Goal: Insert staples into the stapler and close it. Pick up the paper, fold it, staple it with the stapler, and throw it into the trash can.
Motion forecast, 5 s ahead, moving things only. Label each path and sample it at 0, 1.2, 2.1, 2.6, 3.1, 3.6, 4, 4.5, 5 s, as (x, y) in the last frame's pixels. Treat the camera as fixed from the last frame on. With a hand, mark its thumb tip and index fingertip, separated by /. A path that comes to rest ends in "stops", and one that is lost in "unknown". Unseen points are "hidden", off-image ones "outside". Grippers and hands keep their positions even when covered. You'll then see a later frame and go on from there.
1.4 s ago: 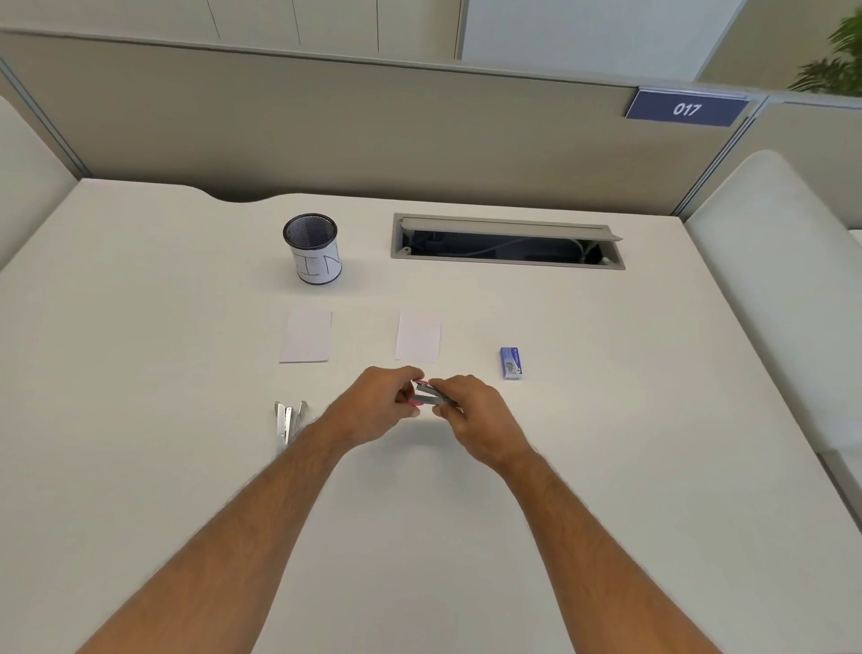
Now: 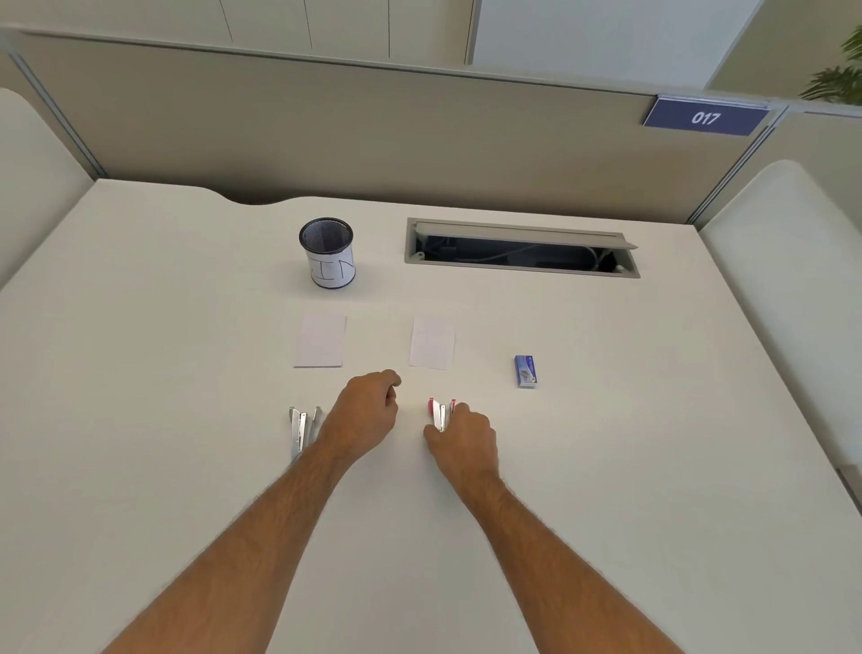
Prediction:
small white paper: (432, 342) (429, 339) (447, 341) (437, 361) (428, 365) (426, 365) (431, 362) stops
left hand: (383, 394)/(394, 381) (380, 354)/(387, 348) (430, 365)/(430, 357) (428, 360)/(424, 355) (417, 363)/(421, 336) (414, 359)/(420, 341) (419, 357)/(418, 336) (434, 375)/(435, 378) (423, 373)/(428, 379)
right hand: (433, 425)/(451, 424) (445, 347)/(458, 350) (464, 371)/(461, 356) (463, 362)/(454, 371) (449, 367)/(448, 371) (447, 371)/(457, 356) (433, 374)/(449, 354) (439, 367)/(460, 347) (462, 368)/(460, 347)

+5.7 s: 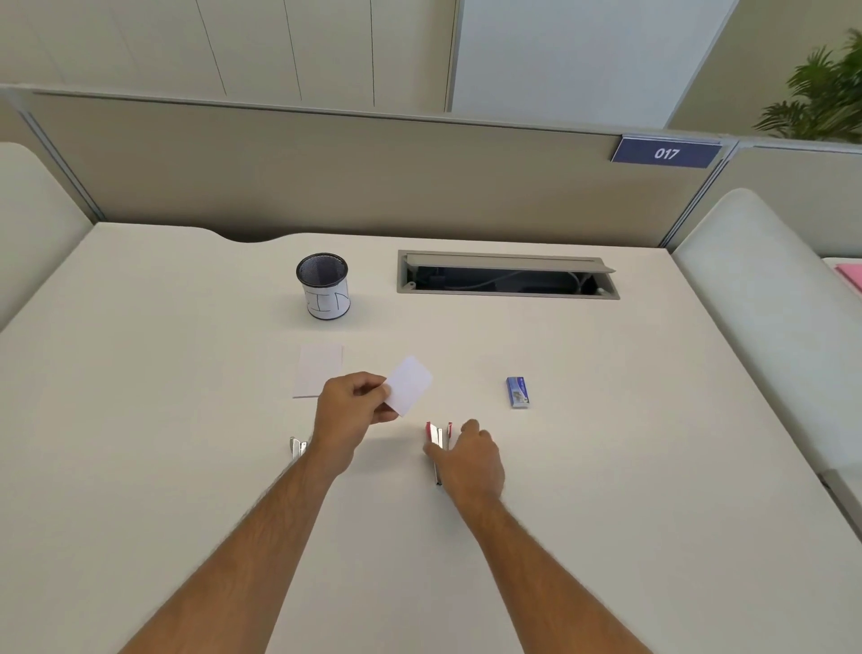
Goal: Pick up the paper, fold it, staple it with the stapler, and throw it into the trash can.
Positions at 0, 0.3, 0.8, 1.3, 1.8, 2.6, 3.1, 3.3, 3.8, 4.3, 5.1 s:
silver stapler with pink tip: (439, 444) (438, 437) (433, 416) (435, 417) (434, 416) (437, 422) (436, 417) (440, 416) (445, 410) (441, 439) (436, 436)
small white paper: (408, 384) (404, 384) (403, 382) (415, 395) (421, 400) (426, 405) (427, 402) (423, 401) (408, 390) (394, 384) (393, 390)
left hand: (383, 394)/(390, 391) (379, 394)/(383, 391) (379, 391)/(383, 389) (389, 401)/(395, 400) (396, 409)/(402, 408) (424, 400)/(423, 419) (419, 388)/(421, 412) (403, 406)/(411, 399) (396, 396)/(395, 399) (379, 392)/(380, 393) (378, 397)/(378, 396)
right hand: (429, 440)/(460, 439) (436, 437)/(450, 432) (434, 411)/(427, 406) (429, 406)/(422, 409) (425, 405)/(426, 421) (428, 410)/(430, 423) (429, 407)/(432, 422) (434, 401)/(431, 418) (444, 419)/(449, 418) (444, 441)/(453, 442) (436, 427)/(451, 434)

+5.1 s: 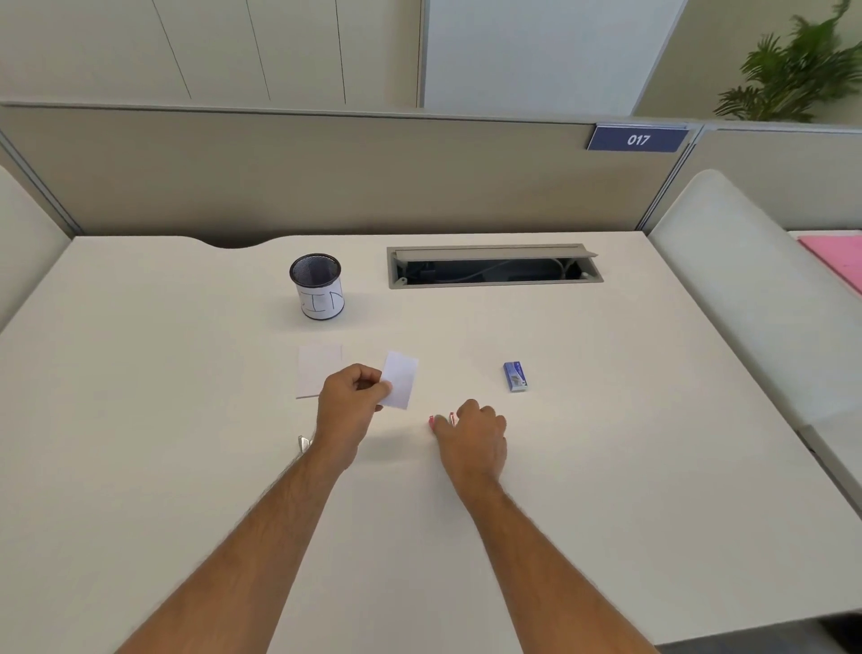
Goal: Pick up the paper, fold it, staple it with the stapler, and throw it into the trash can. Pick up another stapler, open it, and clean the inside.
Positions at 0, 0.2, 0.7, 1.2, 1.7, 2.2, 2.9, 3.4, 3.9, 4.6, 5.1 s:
small white paper: (399, 380) (410, 376) (430, 367) (445, 362) (450, 359) (414, 346) (335, 263) (311, 264) hidden hidden hidden
grey metal stapler: (304, 445) (304, 445) (304, 445) (304, 445) (304, 445) (304, 445) (304, 445) (304, 445) (304, 445) (304, 445) (305, 467)
left hand: (385, 388)/(385, 387) (396, 384)/(399, 388) (385, 382)/(409, 364) (418, 366)/(422, 358) (424, 364)/(428, 355) (391, 357)/(392, 350) (275, 319)/(280, 316) (258, 300)/(262, 297) (265, 308)/(270, 306) (306, 349)/(311, 347) (295, 406)/(303, 402)
right hand: (442, 413)/(457, 420) (444, 364)/(443, 400) (448, 368)/(446, 377) (448, 361)/(448, 365) (453, 359)/(455, 357) (437, 355)/(436, 354) (362, 272)/(353, 270) (330, 255)/(331, 266) (326, 264)/(325, 276) (342, 370)/(341, 363) (306, 438)/(334, 426)

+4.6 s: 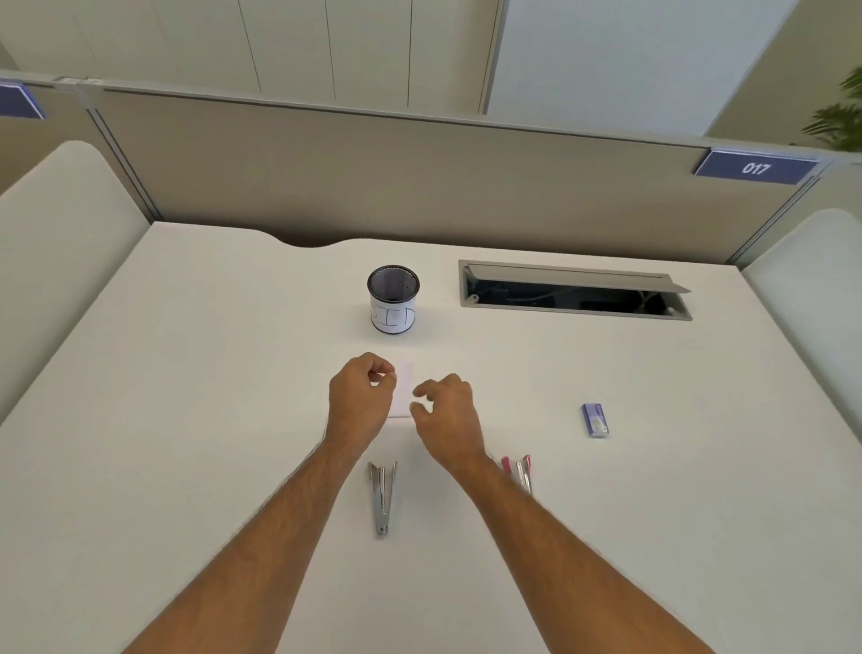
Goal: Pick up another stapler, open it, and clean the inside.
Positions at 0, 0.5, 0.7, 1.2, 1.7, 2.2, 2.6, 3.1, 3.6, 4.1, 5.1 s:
grey metal stapler: (382, 498) (381, 507) (377, 503) (380, 490) (382, 485) (377, 478) (387, 480) (408, 458) (407, 481) (416, 513) (407, 517)
left hand: (386, 375)/(392, 374) (371, 435)/(379, 432) (366, 451)/(374, 450) (375, 466)/(373, 467) (379, 449)/(384, 436) (382, 444)/(390, 427) (388, 437)/(397, 423) (377, 447)/(382, 440) (407, 472)/(413, 466) (422, 464)/(428, 443) (427, 464)/(429, 462)
right hand: (419, 400)/(417, 390) (377, 469)/(404, 457) (368, 484)/(401, 470) (383, 490)/(393, 490) (398, 459)/(411, 432) (391, 447)/(389, 450) (415, 446)/(412, 445) (460, 429)/(455, 420) (454, 419)/(450, 409) (446, 426)/(437, 415) (433, 443)/(425, 422)

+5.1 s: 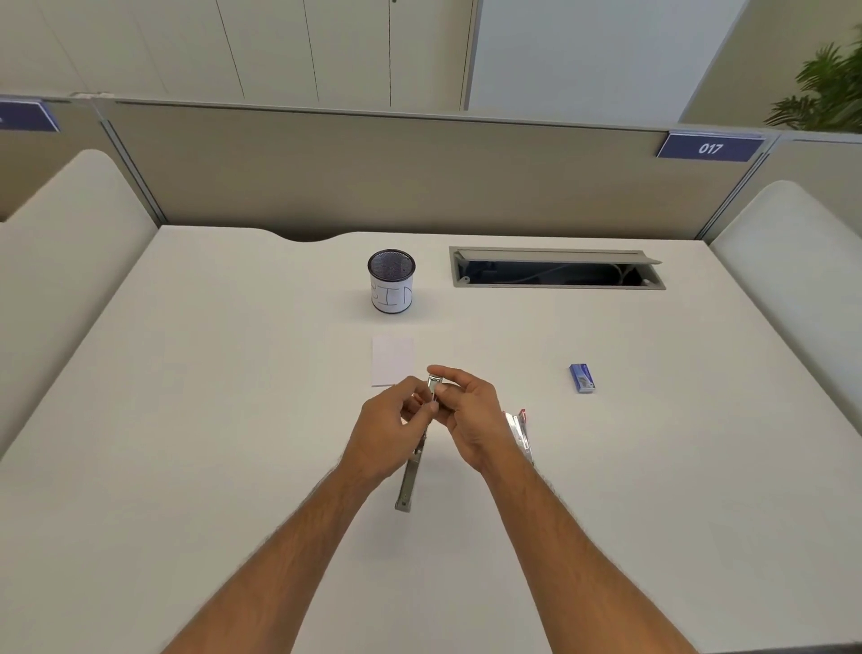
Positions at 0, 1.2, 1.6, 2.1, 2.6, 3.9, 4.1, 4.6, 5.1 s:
grey metal stapler: (419, 442) (421, 416) (421, 414) (406, 398) (419, 376) (403, 373) (400, 373) (400, 384) (399, 384)
left hand: (432, 405)/(434, 403) (428, 416)/(428, 414) (429, 413)/(426, 411) (409, 406)/(413, 395) (395, 385)/(400, 380) (398, 382)/(411, 365) (395, 381)/(403, 377) (401, 385)/(406, 385) (397, 388)/(406, 385)
right hand: (436, 392)/(428, 375) (436, 367)/(427, 353) (435, 363)/(430, 346) (430, 377)/(421, 382) (418, 384)/(403, 374) (404, 384)/(393, 363) (403, 384)/(394, 364) (409, 380)/(407, 367) (412, 376)/(404, 372)

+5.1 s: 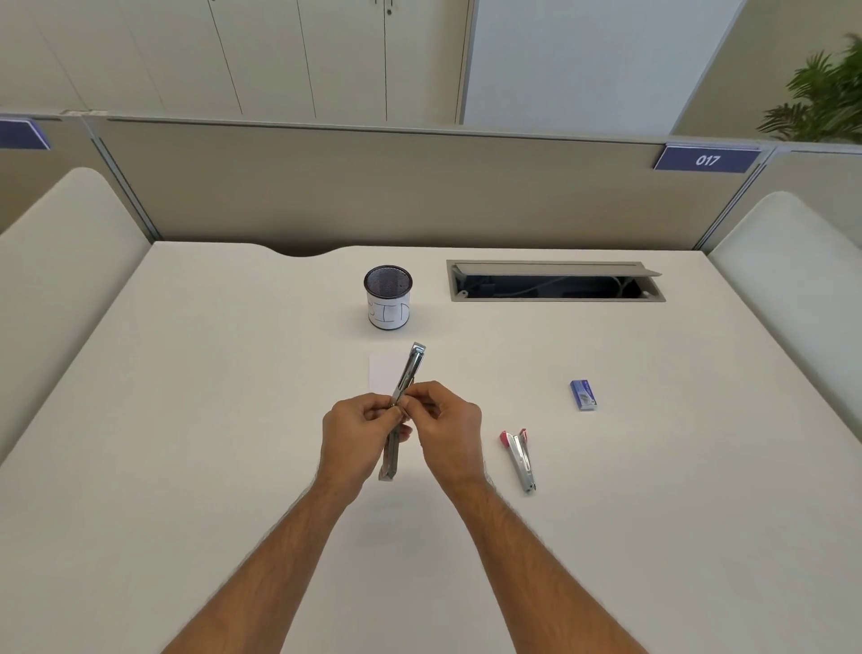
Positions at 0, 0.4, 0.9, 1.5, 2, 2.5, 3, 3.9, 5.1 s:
grey metal stapler: (397, 409) (395, 407) (394, 411) (395, 422) (390, 432) (402, 461) (387, 476) (383, 484) (385, 465)
left hand: (395, 412)/(404, 409) (394, 410)/(403, 407) (394, 412)/(402, 410) (394, 423)/(404, 423) (390, 430)/(397, 434) (403, 458)/(411, 428) (385, 463)/(393, 467) (364, 470)/(387, 462) (355, 330)/(364, 327)
right hand: (410, 400)/(403, 396) (409, 403)/(404, 404) (408, 406)/(401, 395) (411, 408)/(403, 408) (430, 400)/(428, 393) (410, 417)/(407, 443) (431, 446)/(423, 435) (431, 394)/(426, 396) (402, 280)/(399, 279)

